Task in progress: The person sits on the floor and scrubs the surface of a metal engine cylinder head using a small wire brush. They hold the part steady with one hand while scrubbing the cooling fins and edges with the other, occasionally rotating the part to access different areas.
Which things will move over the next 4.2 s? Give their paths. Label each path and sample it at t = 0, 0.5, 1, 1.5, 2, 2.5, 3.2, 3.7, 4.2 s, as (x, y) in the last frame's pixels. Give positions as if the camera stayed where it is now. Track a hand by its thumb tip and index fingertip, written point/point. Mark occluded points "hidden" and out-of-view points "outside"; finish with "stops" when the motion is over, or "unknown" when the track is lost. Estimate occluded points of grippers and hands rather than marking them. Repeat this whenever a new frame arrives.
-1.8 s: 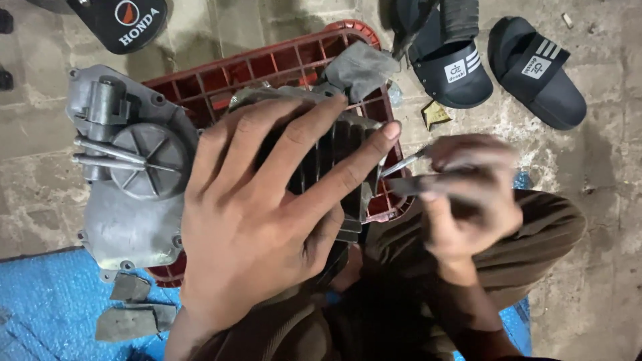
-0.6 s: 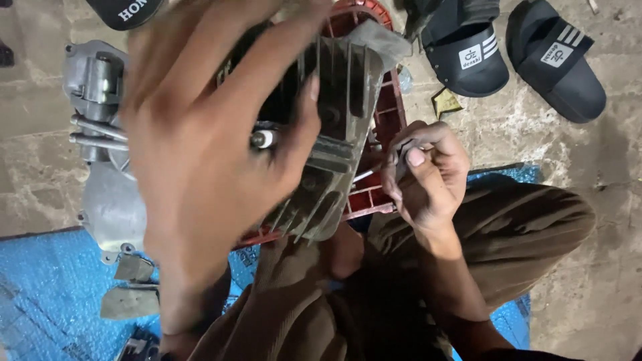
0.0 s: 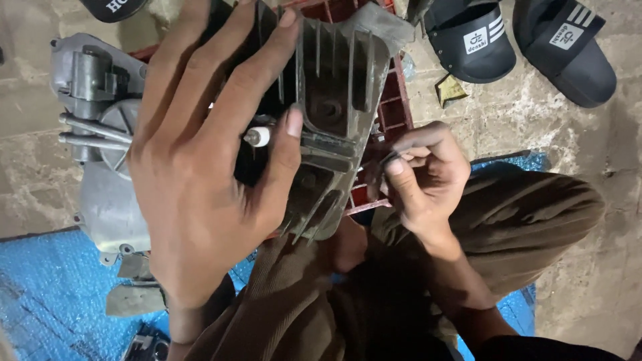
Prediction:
finned metal cylinder head: (291, 125) (291, 125) (282, 125) (284, 127) (288, 121) (286, 115) stops
folded gray sandpaper piece: (386, 162) (379, 144) (419, 148) (412, 158) (402, 160) (401, 156) (394, 160) stops
right hand: (390, 158)/(402, 150) (377, 140)/(404, 125) (415, 154)/(433, 151) (398, 158)/(408, 144) (382, 160)/(389, 149) (381, 152)/(389, 148) (377, 158)/(387, 141) stops

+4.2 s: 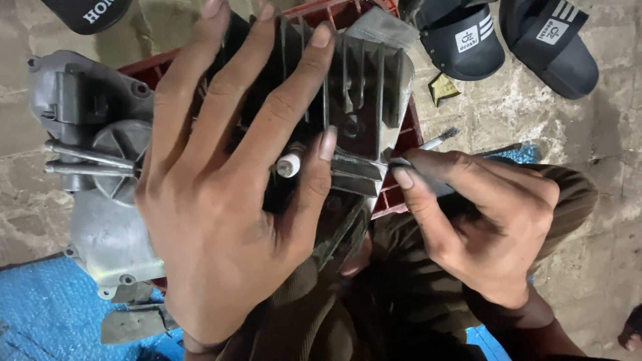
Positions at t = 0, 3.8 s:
folded gray sandpaper piece: (415, 171) (402, 162)
right hand: (402, 173)/(411, 155) (407, 157)/(412, 153)

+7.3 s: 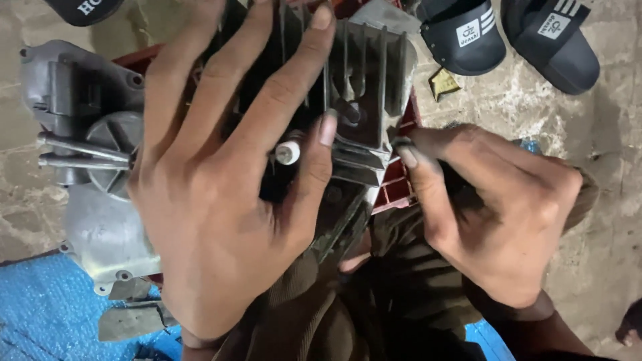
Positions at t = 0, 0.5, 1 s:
folded gray sandpaper piece: (407, 146) (404, 161) (407, 207)
right hand: (407, 145)/(410, 140) (408, 154)/(412, 151) (403, 205)/(402, 204)

